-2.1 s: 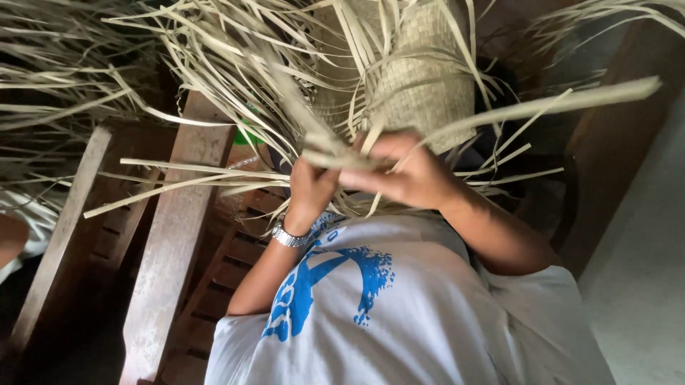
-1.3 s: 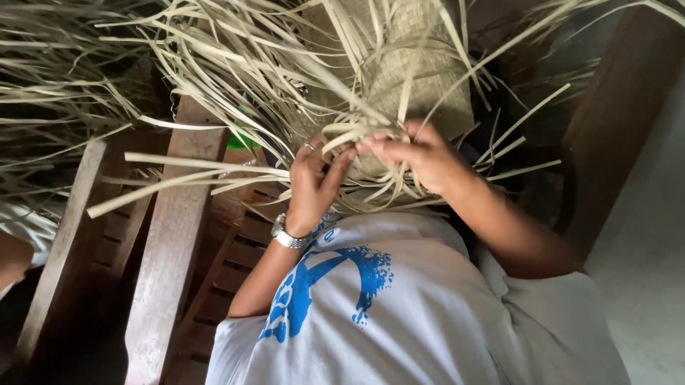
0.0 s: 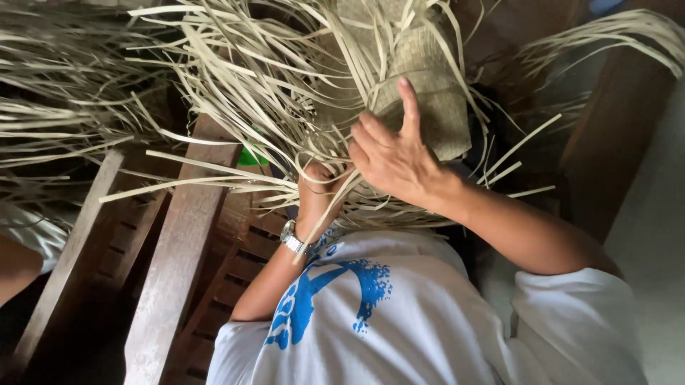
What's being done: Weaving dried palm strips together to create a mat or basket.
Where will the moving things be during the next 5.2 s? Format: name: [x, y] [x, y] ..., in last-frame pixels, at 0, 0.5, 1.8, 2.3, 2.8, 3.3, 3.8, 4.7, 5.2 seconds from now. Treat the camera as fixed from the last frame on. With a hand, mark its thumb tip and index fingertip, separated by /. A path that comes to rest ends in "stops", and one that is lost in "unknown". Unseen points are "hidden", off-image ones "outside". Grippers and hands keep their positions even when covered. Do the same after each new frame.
partly woven palm-strip basket: [380, 94] [365, 98] [354, 107] [353, 121] [359, 118] [367, 100] [361, 106] stops
left hand: [354, 165]/[337, 189] [345, 161]/[342, 184] [360, 158]/[359, 164] [354, 162]/[347, 185] [361, 162]/[351, 176] [354, 163]/[347, 161] [356, 164]/[352, 165] [343, 157]/[343, 174] [353, 171]/[345, 163]
right hand: [366, 137]/[363, 144] [416, 131]/[399, 131] [372, 166]/[374, 167] [489, 51]/[489, 65] [491, 247]/[462, 229] [355, 155]/[343, 151] [350, 158]/[350, 147] [354, 160]/[355, 158] [362, 151]/[353, 147]

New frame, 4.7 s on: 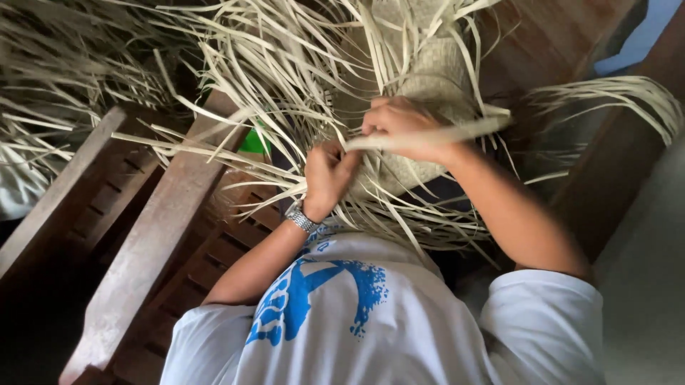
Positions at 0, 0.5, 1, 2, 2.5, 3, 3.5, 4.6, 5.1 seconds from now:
partly woven palm-strip basket: [396, 91] [391, 92] [395, 102] [421, 73] [417, 70] [409, 83] [409, 90] [402, 96] [400, 91]
left hand: [364, 142]/[360, 160] [371, 158]/[364, 149] [371, 106]/[362, 104] [356, 142]/[345, 139] [359, 129]/[353, 126] [334, 142]/[336, 149] [348, 152]/[350, 158] [353, 161]/[353, 168] [360, 165]/[357, 168]
right hand: [375, 145]/[376, 144] [381, 142]/[373, 137] [378, 148]/[378, 145] [327, 117]/[307, 112] [389, 127]/[383, 120] [393, 131]/[388, 128] [437, 116]/[442, 98] [352, 188]/[355, 186] [366, 164]/[364, 167]

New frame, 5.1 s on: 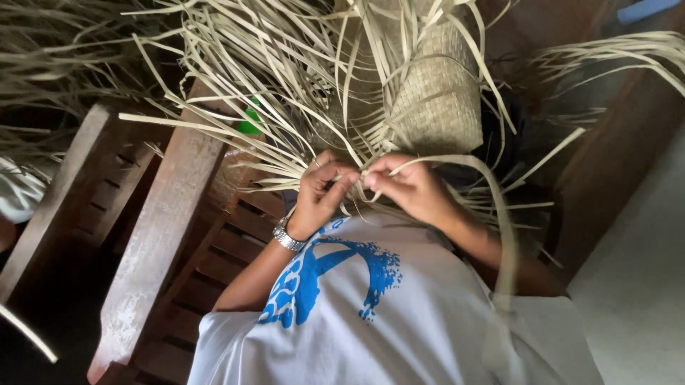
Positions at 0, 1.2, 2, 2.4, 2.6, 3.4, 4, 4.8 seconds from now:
partly woven palm-strip basket: [401, 91] [399, 96] [396, 88] [389, 81] [389, 80] [406, 81] [419, 86] [414, 87]
left hand: [358, 177]/[356, 178] [355, 166]/[347, 173] [371, 177]/[355, 176] [361, 164]/[357, 163] [362, 167]/[357, 164] [369, 149]/[358, 153] [381, 163]/[361, 167] [384, 156]/[372, 172]
right hand: [365, 179]/[362, 181] [376, 164]/[376, 165] [360, 154]/[348, 143] [362, 155]/[362, 152] [358, 154]/[358, 145] [381, 166]/[388, 158] [388, 127]/[378, 132] [369, 138]/[382, 132]

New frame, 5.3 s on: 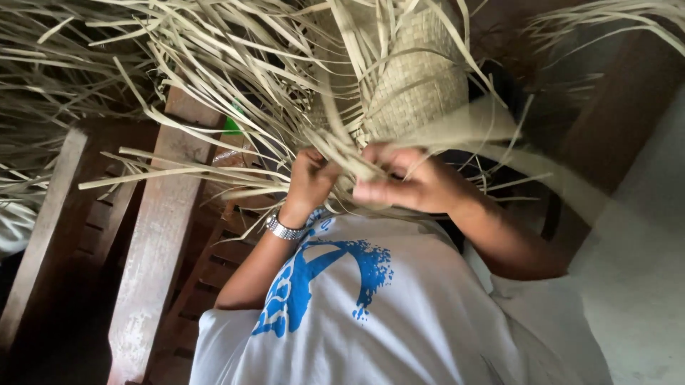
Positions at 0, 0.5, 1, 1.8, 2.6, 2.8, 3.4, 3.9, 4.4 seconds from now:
partly woven palm-strip basket: [383, 80] [385, 79] [389, 78] [378, 80] [388, 82] [384, 75] [404, 67] [407, 78] [411, 71]
left hand: [348, 161]/[338, 176] [351, 152]/[339, 167] [362, 155]/[366, 156] [362, 145]/[351, 169] [364, 128]/[364, 135] [376, 124]/[369, 131] [384, 124]/[364, 119] [344, 65]/[334, 51] [325, 121]/[321, 135]
right hand: [358, 191]/[363, 187] [375, 166]/[393, 185] [363, 139]/[363, 143] [381, 135]/[380, 126] [373, 143]/[383, 140] [408, 148]/[421, 137] [406, 195]/[422, 165] [385, 187]/[391, 190] [443, 155]/[436, 139]

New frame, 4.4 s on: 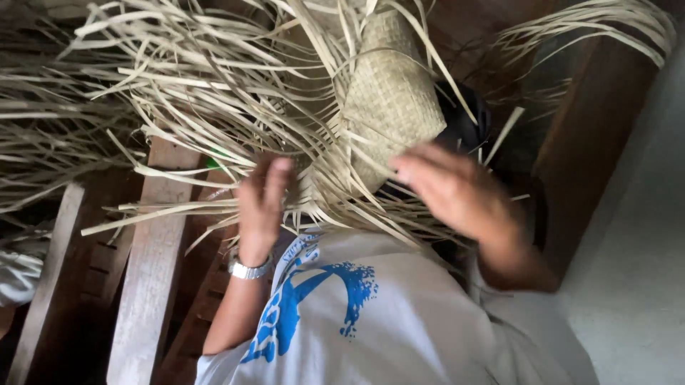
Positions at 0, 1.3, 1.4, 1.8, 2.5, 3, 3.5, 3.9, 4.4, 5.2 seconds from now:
partly woven palm-strip basket: [359, 107] [350, 96] [347, 94] [347, 96] [350, 102] [356, 112] [355, 116] [342, 117] [339, 119] [336, 122]
left hand: [285, 159]/[288, 171] [341, 176]/[329, 172] [342, 178]/[330, 174] [346, 176]/[323, 177] [347, 147]/[327, 173] [334, 126]/[327, 141] [310, 139]/[307, 156] [302, 159]/[301, 185] [298, 185]/[298, 193] [299, 188]/[308, 202]
right hand: [396, 180]/[390, 166] [346, 138]/[344, 139] [346, 141]/[346, 141] [332, 139]/[341, 137] [360, 81]/[361, 84] [263, 185]/[253, 188] [179, 292]/[215, 286] [327, 102]/[316, 100] [331, 167]/[332, 168] [320, 201]/[310, 194]

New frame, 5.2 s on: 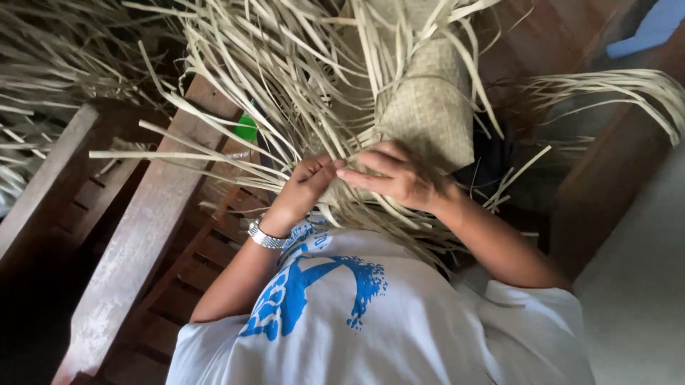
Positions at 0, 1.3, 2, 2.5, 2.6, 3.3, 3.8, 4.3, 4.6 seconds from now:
partly woven palm-strip basket: [394, 107] [397, 111] [405, 109] [410, 107] [408, 107] [389, 98] [397, 103] [402, 95] [401, 98]
left hand: [339, 163]/[343, 179] [345, 177]/[347, 181] [345, 167]/[337, 182] [354, 171]/[353, 177] [350, 166]/[348, 174] [352, 168]/[350, 176] [352, 162]/[352, 160] [357, 163]/[362, 165] [357, 160]/[357, 168]
right hand: [354, 181]/[348, 171] [362, 182]/[354, 178] [362, 178]/[360, 180] [350, 149]/[349, 137] [355, 159]/[356, 136] [369, 167]/[365, 164] [370, 173]/[362, 168] [355, 137]/[352, 124] [361, 169]/[356, 169]

